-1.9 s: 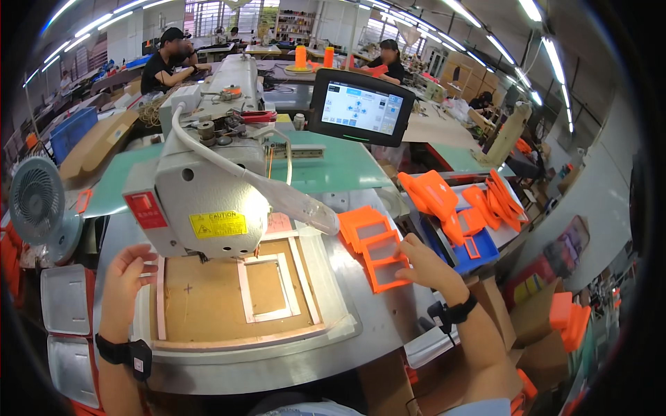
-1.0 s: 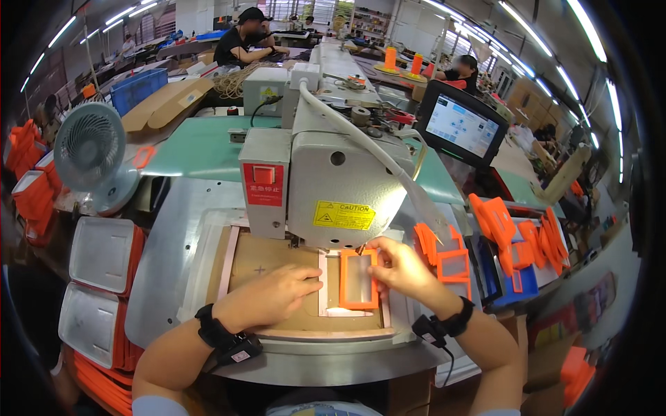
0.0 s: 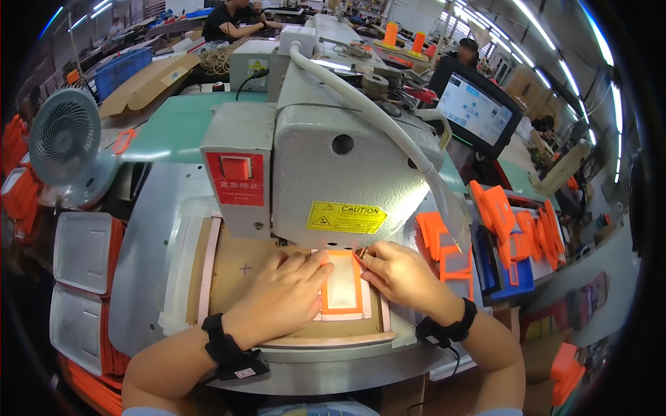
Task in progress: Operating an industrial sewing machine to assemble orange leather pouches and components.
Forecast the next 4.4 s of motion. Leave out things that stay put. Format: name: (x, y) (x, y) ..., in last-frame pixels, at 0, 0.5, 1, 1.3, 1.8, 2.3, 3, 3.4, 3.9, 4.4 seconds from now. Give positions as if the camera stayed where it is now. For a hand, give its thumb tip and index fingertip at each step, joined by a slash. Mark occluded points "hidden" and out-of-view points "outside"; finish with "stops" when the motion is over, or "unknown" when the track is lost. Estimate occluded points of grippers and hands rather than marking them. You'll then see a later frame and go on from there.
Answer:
orange window frame with clear film: (341, 282) (337, 284) (330, 275) (337, 270) (337, 270) (337, 270) (337, 270) hidden hidden hidden
orange pouch shell with silver lining: hidden hidden hidden (456, 343) (468, 333) (520, 319) (302, 299) (299, 272) (296, 272) (295, 280)
left hand: (314, 297)/(329, 266) (326, 333)/(350, 313) (314, 328)/(332, 307) (312, 325)/(332, 303) (312, 327)/(325, 303) (393, 361)/(434, 290) (205, 337)/(212, 334) (209, 307)/(214, 298) (229, 330)/(246, 312) (233, 336)/(245, 318)
right hand: (362, 276)/(362, 260) (363, 303)/(357, 259) (465, 304)/(468, 278) (470, 368)/(470, 364) (483, 361)/(486, 357) (538, 362)/(539, 354) (418, 336)/(412, 329) (397, 320)/(392, 306) (381, 328)/(376, 316) (380, 339)/(374, 317)

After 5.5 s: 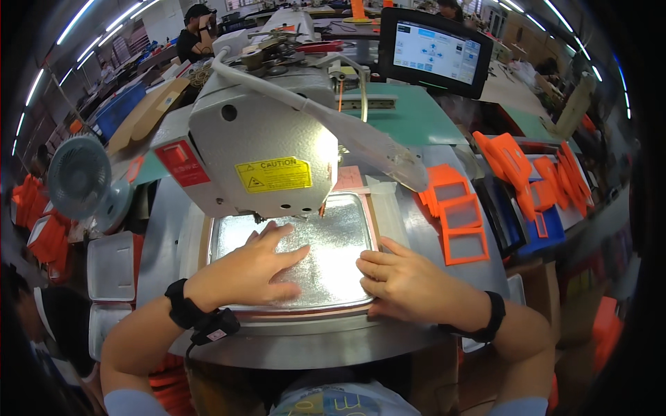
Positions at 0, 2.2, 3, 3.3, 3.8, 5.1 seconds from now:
orange pouch shell with silver lining: (293, 255) (293, 260) (290, 261) (283, 263) (266, 261) (286, 245)
left hand: (295, 297)/(307, 249) (314, 316)/(328, 265) (311, 316)/(325, 265) (303, 315)/(318, 267) (281, 317)/(300, 270) (264, 251)/(269, 236)
right hand: (377, 313)/(371, 288) (389, 287)/(376, 224) (387, 290)/(372, 224) (380, 292)/(367, 225) (358, 292)/(344, 226) (380, 218)/(352, 188)

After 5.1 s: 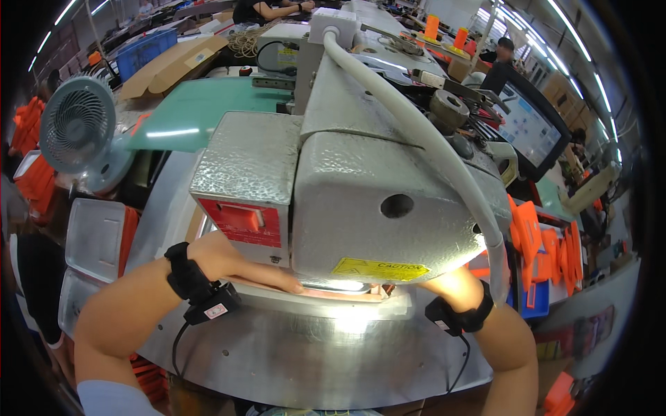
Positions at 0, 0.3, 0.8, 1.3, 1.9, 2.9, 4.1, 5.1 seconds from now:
orange pouch shell with silver lining: (312, 282) (328, 282) (328, 269) (311, 269) (282, 280) (105, 291) (124, 249) (98, 331)
left hand: (294, 293)/(292, 262) (317, 299)/(308, 258) (331, 293)/(324, 256) (233, 260)/(231, 228) (194, 291)/(188, 260) (123, 360)/(127, 348) (131, 303)/(139, 303) (126, 318)/(134, 302)
right hand: (414, 274)/(396, 235) (405, 275)/(395, 228) (394, 286)/(387, 228) (392, 291)/(392, 237) (368, 307)/(374, 270) (298, 363)/(285, 354) (316, 415)/(299, 406) (323, 395)/(310, 385)

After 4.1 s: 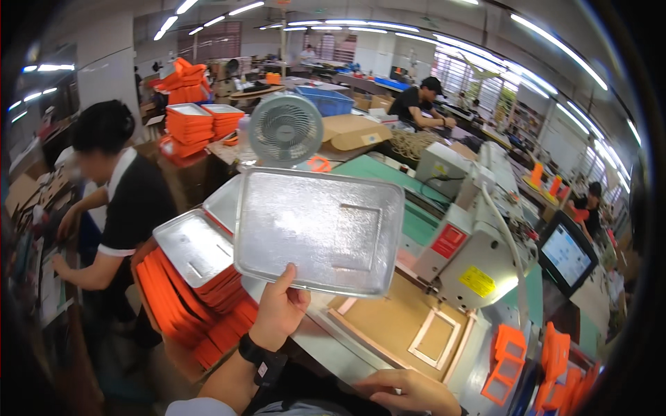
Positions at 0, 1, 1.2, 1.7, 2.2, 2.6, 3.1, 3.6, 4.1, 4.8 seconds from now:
orange pouch shell with silver lining: (318, 232) (233, 263) (230, 262) (226, 203) (253, 209) stops
orange window frame with clear film: (496, 389) (496, 389) (496, 389) (496, 389) (496, 389) (496, 389) (494, 388) (489, 389) (492, 388) (480, 400)
left hand: (289, 265)/(295, 269) (273, 271)/(297, 265) (265, 270)/(286, 263) (188, 203)/(190, 206) (220, 215)/(197, 203) (363, 368)/(393, 342) (367, 296)/(384, 275) (395, 329)/(413, 317) (406, 340)/(423, 331) (400, 340)/(419, 327)
right hand: (376, 398)/(367, 387) (384, 390)/(375, 383) (384, 389)/(375, 384) (383, 390)/(373, 385) (378, 390)/(367, 381) outside/(371, 404) (491, 404)/(508, 388) (485, 401)/(504, 382) (481, 404)/(495, 382) (472, 412)/(489, 394)

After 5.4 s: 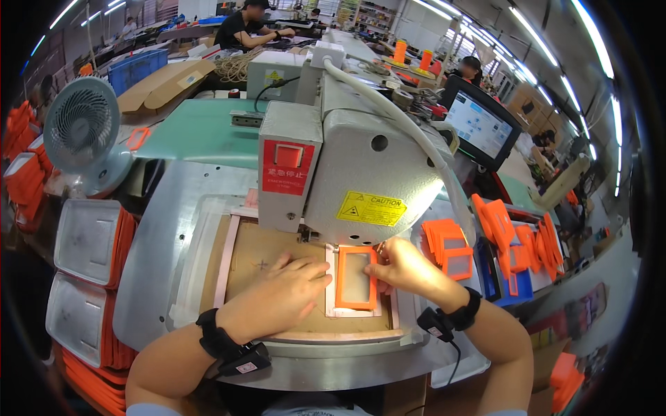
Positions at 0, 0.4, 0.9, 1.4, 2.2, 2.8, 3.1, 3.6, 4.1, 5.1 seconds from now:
orange pouch shell with silver lining: (465, 364) (465, 364) hidden hidden hidden (456, 358) (443, 355) (502, 385) (386, 402) (313, 274)
left hand: (309, 304)/(328, 277) (317, 305)/(332, 275) (333, 298)/(342, 265) (330, 303)/(342, 265) (326, 322)/(355, 309) (320, 312)/(338, 301) (312, 308)/(330, 296) (337, 339)/(362, 325) outside/(443, 411) (244, 312)/(249, 303)
right hand: (369, 270)/(371, 253) (364, 277)/(369, 262) (365, 284)/(363, 258) (368, 286)/(359, 263) (370, 310)/(363, 272) (489, 360)/(492, 361) (449, 372)/(448, 380) (490, 392)/(483, 394) (436, 394)/(440, 396) (409, 320)/(409, 307)

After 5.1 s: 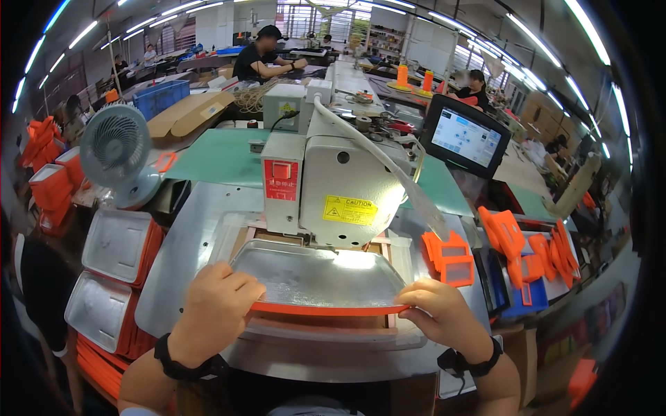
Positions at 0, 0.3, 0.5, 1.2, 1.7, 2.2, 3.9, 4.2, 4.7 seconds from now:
left hand: (253, 303)/(257, 294) (262, 318)/(274, 302) (263, 325)/(274, 311) (291, 312)/(297, 285) (305, 310)/(324, 266) (309, 336)/(318, 282) unknown
right hand: (400, 317)/(400, 305) (389, 326)/(386, 319) (386, 331)/(382, 323) (381, 340)/(381, 326) (378, 342)/(380, 328) (400, 297)/(384, 285) (376, 328)/(380, 273) (379, 331)/(382, 273) (384, 329)/(383, 272)

